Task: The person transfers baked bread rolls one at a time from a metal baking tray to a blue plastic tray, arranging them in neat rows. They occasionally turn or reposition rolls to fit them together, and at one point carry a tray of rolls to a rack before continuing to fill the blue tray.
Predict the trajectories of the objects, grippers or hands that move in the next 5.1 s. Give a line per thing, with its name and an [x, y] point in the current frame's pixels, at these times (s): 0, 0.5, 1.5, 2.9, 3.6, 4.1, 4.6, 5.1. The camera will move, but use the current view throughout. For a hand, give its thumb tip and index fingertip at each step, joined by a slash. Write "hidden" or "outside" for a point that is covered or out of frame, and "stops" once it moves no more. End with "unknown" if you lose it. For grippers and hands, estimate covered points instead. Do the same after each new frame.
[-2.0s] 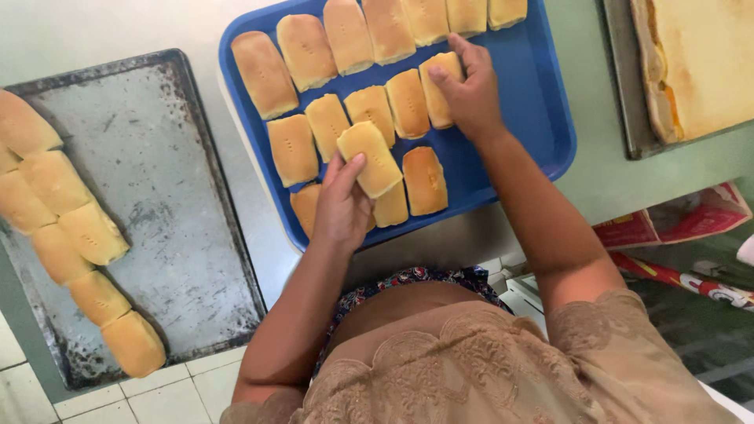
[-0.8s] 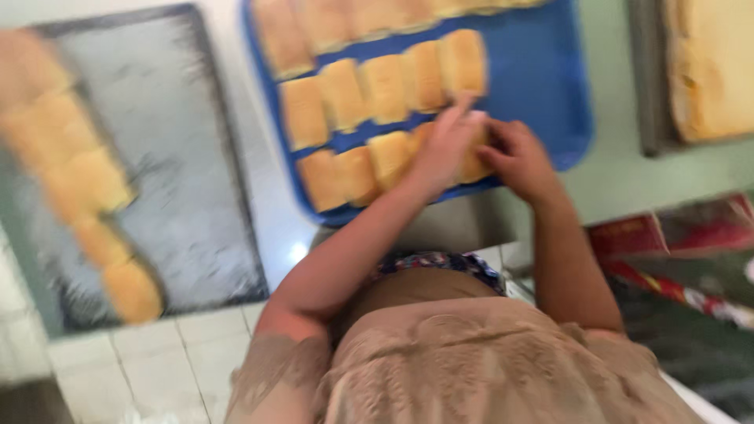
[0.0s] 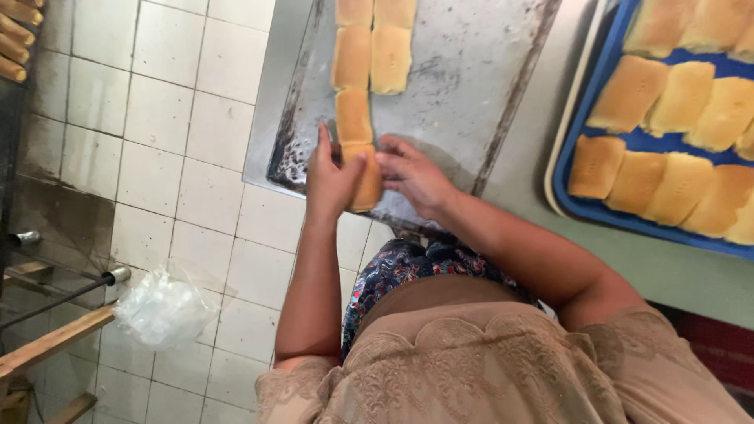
round-ended golden bread roll: [363, 178] [380, 178] [435, 143] outside stops
small golden bread roll: [353, 117] [368, 117] [387, 138] outside outside outside stops
golden bread roll: [351, 58] [351, 58] [351, 58] [351, 58] [351, 58] [351, 58] [377, 95] [392, 116]
pale yellow bread roll: [390, 59] [390, 59] [390, 59] [390, 59] [390, 59] [390, 59] [415, 84] [435, 103]
left hand: [360, 151]/[320, 120] [360, 89]/[380, 97] [379, 124]/[385, 111] outside outside [574, 67]/[577, 53] [365, 72]/[354, 66] [401, 122]/[388, 95]
right hand: [382, 153]/[381, 140] [375, 180]/[381, 143] [436, 133]/[419, 110] outside outside [636, 110]/[627, 105] [407, 60]/[408, 59] [430, 110]/[423, 85]

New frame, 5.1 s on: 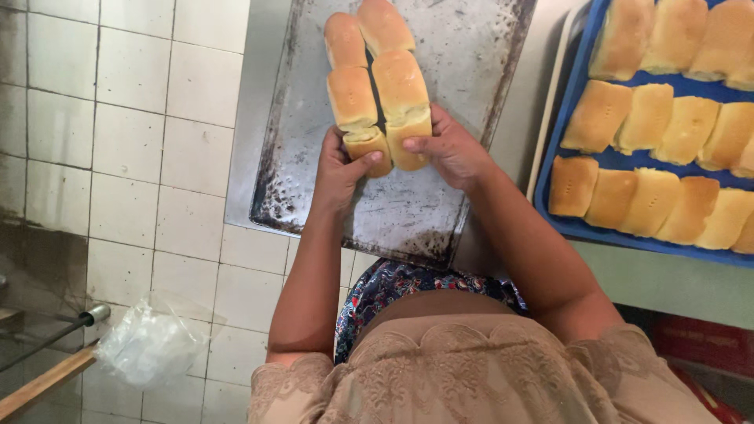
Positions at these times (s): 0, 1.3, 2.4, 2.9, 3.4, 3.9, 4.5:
golden bread roll: [368, 151] [346, 183] outside outside outside outside outside
pale yellow bread roll: [409, 139] [428, 207] outside outside stops
golden bread roll: [352, 97] [352, 97] [352, 97] [352, 97] [352, 97] [352, 97] [361, 147]
golden bread roll: [399, 82] [399, 82] [399, 82] [399, 82] [399, 82] [399, 82] [403, 145]
left hand: [378, 152]/[362, 125] [352, 178]/[334, 144] outside/[739, 127] outside outside [435, 100]/[415, 70] [370, 127]/[359, 107]
right hand: [405, 140]/[395, 114] [423, 223]/[393, 157] outside outside [724, 218]/outside [539, 150]/[518, 129] [394, 133]/[383, 123]

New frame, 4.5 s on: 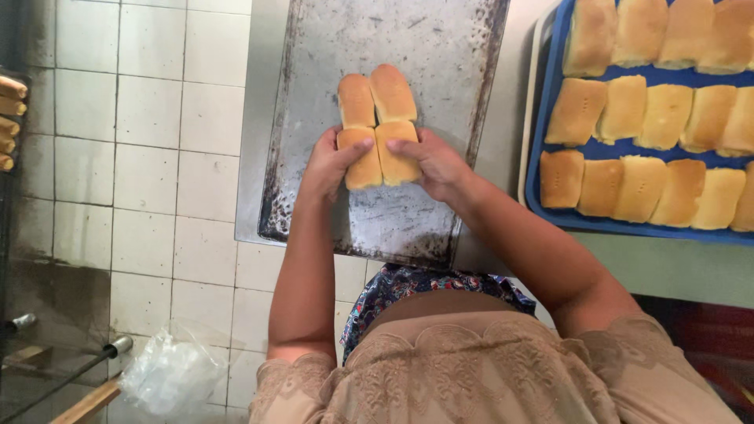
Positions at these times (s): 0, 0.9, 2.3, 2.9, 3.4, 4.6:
golden bread roll: [359, 158] [364, 188] [371, 148] [575, 108] [606, 101] [588, 101]
golden bread roll: [398, 152] [400, 210] stops
round-ended browned bread roll: [356, 101] [369, 136] [423, 57] [600, 24] [574, 28] [602, 27]
round-ended browned bread roll: [392, 93] [392, 93] [392, 93] [392, 93] [392, 93] [407, 146]
left hand: [367, 140]/[357, 123] [378, 188]/[364, 140] [344, 138]/[346, 113] [550, 100]/[533, 71] [581, 103]/[558, 61] [441, 153]/[396, 121]
right hand: [390, 143]/[380, 135] [389, 164]/[333, 102] [450, 71]/[448, 17] [605, 10]/outside [584, 11]/outside outside

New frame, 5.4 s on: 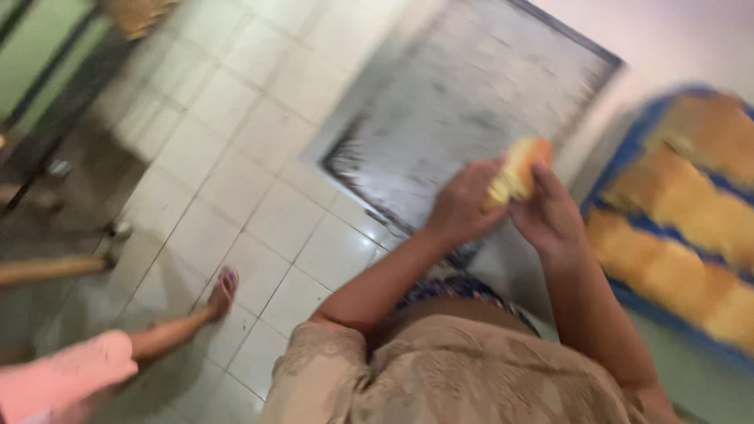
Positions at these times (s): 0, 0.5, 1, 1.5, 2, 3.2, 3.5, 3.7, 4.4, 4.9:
golden bread roll: [497, 192] [640, 246] [612, 239] [602, 239] [607, 238] hidden hidden hidden hidden hidden
round-ended browned bread roll: [527, 165] [751, 232] [694, 259] [650, 261] [647, 261] hidden hidden hidden hidden hidden
metal baking tray full of browned rolls: outside outside outside outside outside outside outside outside outside [145, 2]
left hand: [504, 203]/[502, 157] [627, 255]/[662, 202] [611, 256]/[609, 191] [589, 255]/[600, 206] [587, 252]/[602, 201] [255, 158]/[249, 136] [211, 94]/[209, 89] [170, 54]/[170, 56] [114, 33]/[117, 36] [121, 50]/[132, 48]
right hand: [535, 163]/[514, 153] outside [671, 258]/[693, 225] [623, 262]/[655, 229] [628, 261]/[667, 234] [265, 162]/[257, 133] [213, 82]/[215, 68] [162, 32]/[170, 26] outside outside

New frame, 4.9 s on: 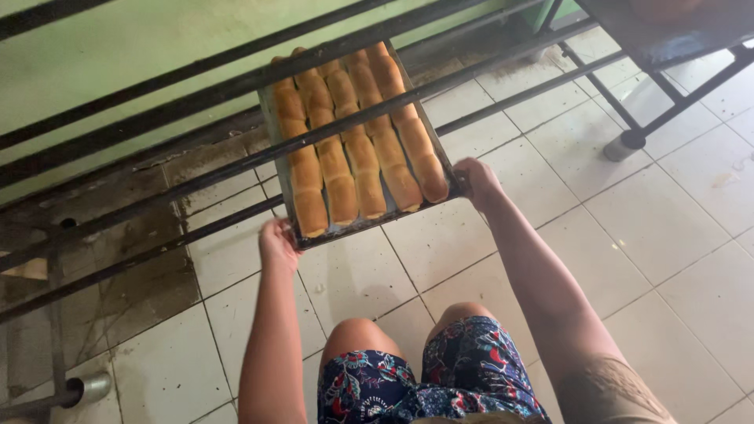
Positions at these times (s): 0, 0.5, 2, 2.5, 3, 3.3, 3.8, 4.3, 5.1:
metal baking tray full of browned rolls: [355, 141] [371, 192] hidden hidden hidden hidden hidden hidden hidden
left hand: [277, 198]/[296, 200] [300, 252]/[314, 254] unknown
right hand: [449, 147]/[438, 149] [456, 197]/[443, 204] unknown

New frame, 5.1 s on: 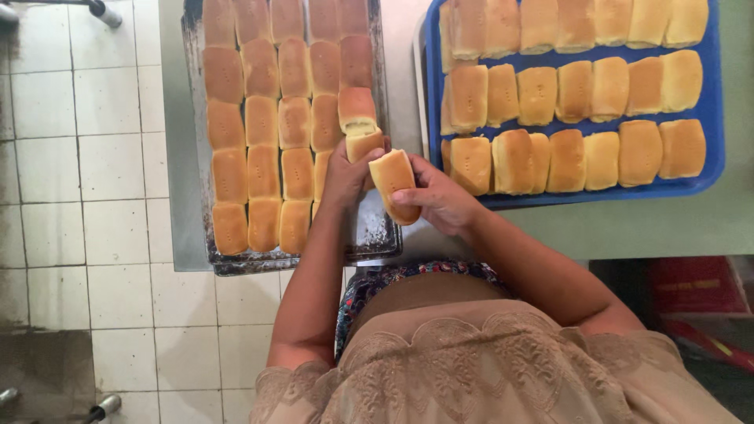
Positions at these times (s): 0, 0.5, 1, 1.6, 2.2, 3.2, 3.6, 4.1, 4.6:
round-ended golden-brown bread roll: [396, 186] [410, 187] [515, 87] [495, 99] [514, 91] stops
golden-brown bread roll: [364, 146] [359, 172] [372, 180] [454, 102] [507, 19] [513, 24] stops
browned bread roll: [357, 108] [357, 108] [357, 108] [357, 108] [357, 108] [367, 120] [368, 117] [376, 130] [398, 72]
left hand: [380, 151]/[376, 134] [371, 166]/[368, 155] [375, 172]/[379, 157] [459, 103]/[458, 80] [503, 113]/[506, 74] [353, 137]/[344, 117] [339, 125]/[338, 108] [355, 51]/[379, 63] [356, 66]/[372, 68]
right hand: [397, 195]/[387, 161] [414, 198]/[404, 160] [504, 99]/[520, 58] [498, 97]/[528, 55] [511, 9]/outside [366, 119]/[368, 116] [362, 104]/[358, 107] [373, 134]/[371, 109] [404, 53]/[390, 51]

